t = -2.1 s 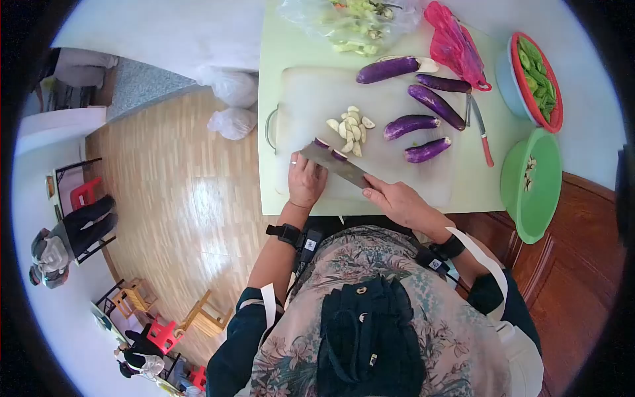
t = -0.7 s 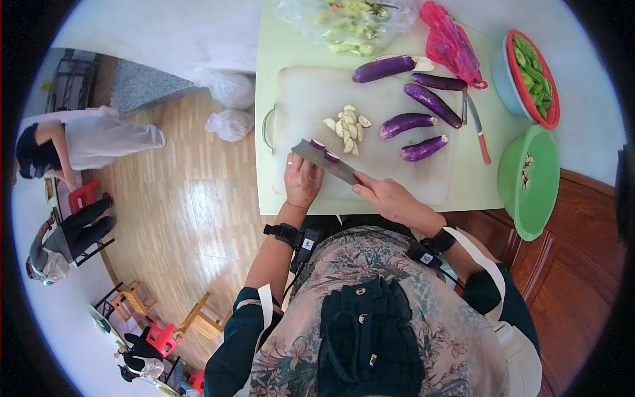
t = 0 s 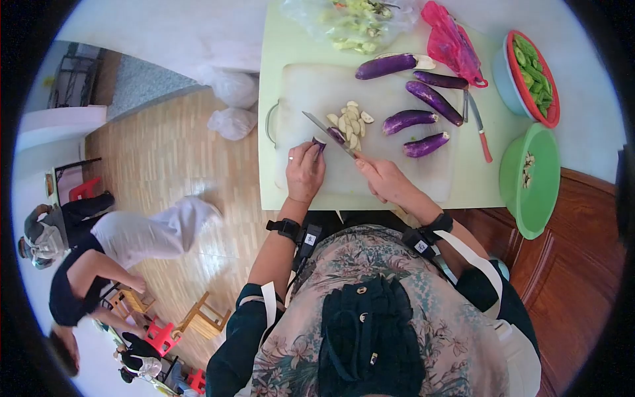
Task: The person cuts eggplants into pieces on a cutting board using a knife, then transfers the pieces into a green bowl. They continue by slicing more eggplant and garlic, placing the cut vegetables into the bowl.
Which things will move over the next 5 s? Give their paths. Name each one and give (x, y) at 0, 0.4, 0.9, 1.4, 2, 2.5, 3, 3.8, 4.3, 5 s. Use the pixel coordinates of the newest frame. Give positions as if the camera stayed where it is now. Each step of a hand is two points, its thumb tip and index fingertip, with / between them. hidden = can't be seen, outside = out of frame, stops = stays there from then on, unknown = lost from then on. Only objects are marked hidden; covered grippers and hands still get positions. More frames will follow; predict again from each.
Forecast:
cleaver with wooden handle: (333, 138) (340, 165) (314, 146) (335, 164) (324, 152) hidden hidden hidden (335, 150) (333, 165)
right hand: (359, 163)/(356, 165) (368, 187)/(364, 180) (338, 167)/(338, 161) (364, 183)/(360, 179) (345, 172)/(341, 172) (353, 172)/(366, 195) (359, 169)/(357, 183) (363, 157)/(372, 163) (355, 183)/(354, 165) (357, 195)/(359, 178)

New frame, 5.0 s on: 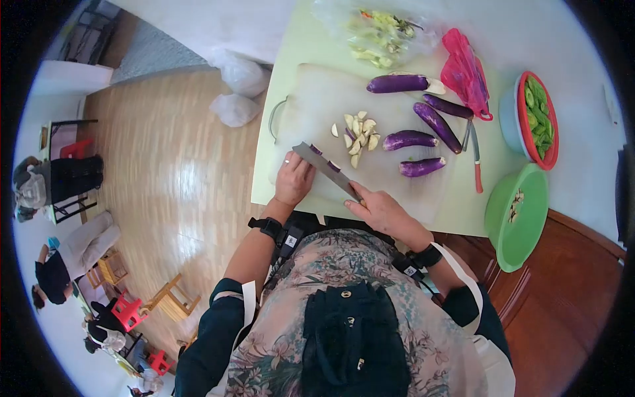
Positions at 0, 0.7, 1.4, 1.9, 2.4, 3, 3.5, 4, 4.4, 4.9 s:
cleaver with wooden handle: (329, 171) (322, 143) (328, 171) (325, 147) (332, 176) (313, 150) (328, 174) (306, 153) (321, 156) (325, 173)
right hand: (348, 203)/(353, 187) (338, 180)/(341, 175) (346, 202)/(352, 193) (340, 184)/(345, 174) (352, 211)/(358, 201) (333, 184)/(334, 175) (351, 207)/(354, 200) (326, 185)/(329, 170) (343, 193)/(343, 186) (346, 205)/(349, 199)

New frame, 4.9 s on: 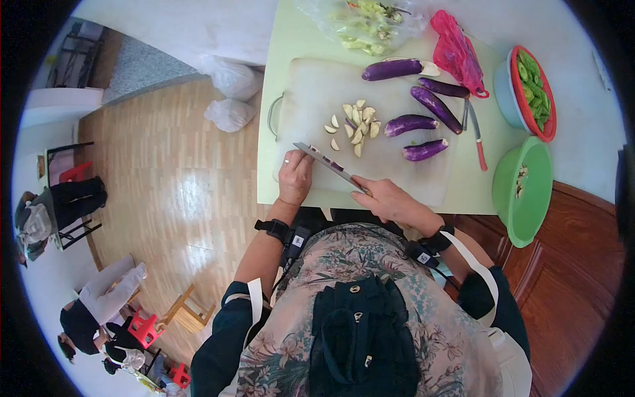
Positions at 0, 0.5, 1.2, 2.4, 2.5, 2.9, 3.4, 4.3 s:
cleaver with wooden handle: (329, 165) (319, 141) (323, 165) (318, 156) (312, 150) (303, 136) (356, 116) (456, 133)
left hand: (309, 161)/(312, 154) (311, 161)/(313, 154) (309, 162)/(310, 157) (311, 161)/(313, 157) (311, 161)/(313, 157) (311, 160)/(313, 156) (309, 106)/(325, 107) (401, 147)/(409, 139)
right hand: (355, 195)/(356, 188) (339, 177)/(337, 163) (349, 196)/(352, 192) (345, 188)/(341, 175) (338, 182)/(332, 168) (326, 166)/(331, 175) (374, 152)/(371, 164) (451, 171)/(445, 182)

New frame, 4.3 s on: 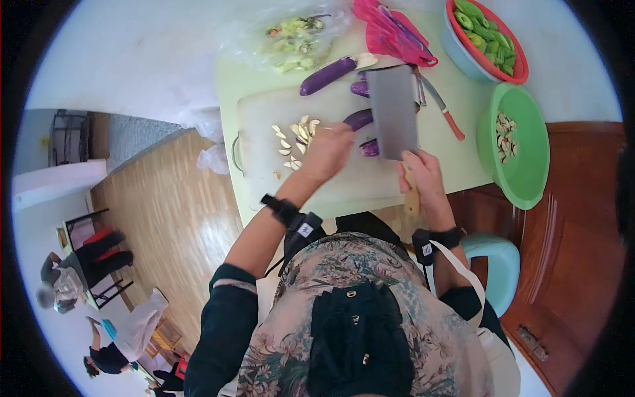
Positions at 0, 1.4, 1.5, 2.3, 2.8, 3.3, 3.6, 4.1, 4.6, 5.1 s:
cleaver with wooden handle: (394, 114) (297, 166) (309, 150) (309, 154) (303, 162) (296, 177) (302, 178) (281, 169) (302, 179) (291, 174)
purple eggplant half: (371, 148) (248, 199) (259, 188) (278, 176) (286, 170) (283, 173) (285, 172) (286, 170) stops
left hand: (349, 147)/(353, 137) (258, 201)/(237, 188) (262, 190)/(250, 179) (286, 200)/(291, 218) (293, 180)/(291, 163) (291, 184)/(289, 171) (292, 187)/(292, 168) (292, 186)/(289, 175) stops
right hand: (401, 154)/(400, 167) (323, 187)/(330, 191) (333, 175)/(340, 180) (334, 179)/(336, 172) (328, 188)/(330, 175) (328, 199)/(331, 183) (334, 199)/(334, 182) (315, 187)/(319, 177) (335, 199)/(338, 190) (324, 192)/(328, 184)

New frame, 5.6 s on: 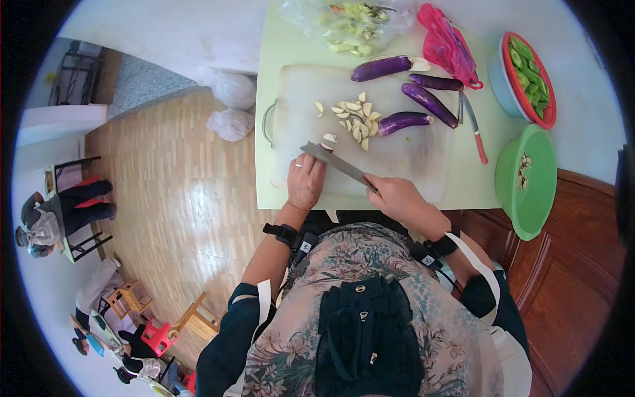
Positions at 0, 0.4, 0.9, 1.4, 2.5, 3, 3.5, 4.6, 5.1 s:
cleaver with wooden handle: (337, 164) (342, 168) (321, 148) (342, 172) (338, 172) (309, 152) (336, 174) (331, 172) (318, 167)
right hand: (371, 191)/(372, 183) (373, 194)/(376, 187) (349, 177)/(351, 167) (371, 200)/(375, 189) (369, 199)/(372, 189) (340, 178)/(343, 168) (367, 201)/(371, 192) (360, 199)/(362, 190) (349, 194)/(354, 185)

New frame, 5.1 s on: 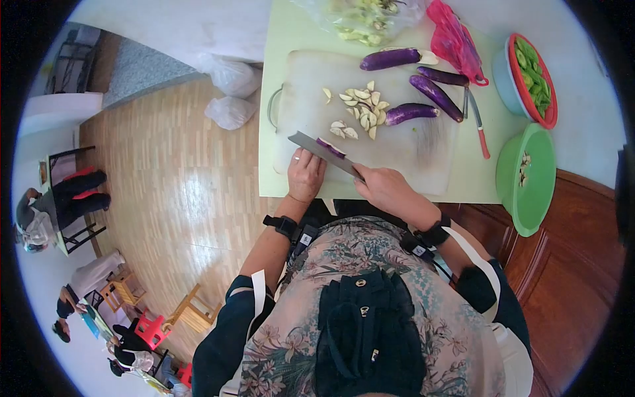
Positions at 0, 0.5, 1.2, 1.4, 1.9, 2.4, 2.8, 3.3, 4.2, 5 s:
cleaver with wooden handle: (325, 154) (322, 138) (337, 132) (336, 144) (337, 150) (332, 151) (336, 154) (340, 153) (340, 154) (334, 144)
purple eggplant half: (320, 146) (325, 145) (321, 128) (321, 131) (320, 130) (317, 145) (316, 142) (322, 138) (322, 138) (322, 144)
left hand: (321, 159)/(322, 146) (328, 164)/(327, 148) (333, 150)/(330, 142) (333, 151)/(329, 142) (333, 148)/(329, 146) (324, 156)/(323, 148) (323, 154)/(323, 141) stops
right hand: (357, 183)/(361, 174) (348, 163)/(348, 161) (365, 158)/(373, 163) (362, 169)/(372, 173) (362, 178)/(379, 181) (360, 182)/(362, 167) (363, 187)/(367, 171) (369, 185)/(375, 176) (369, 183)/(375, 176) (362, 175)/(365, 167)

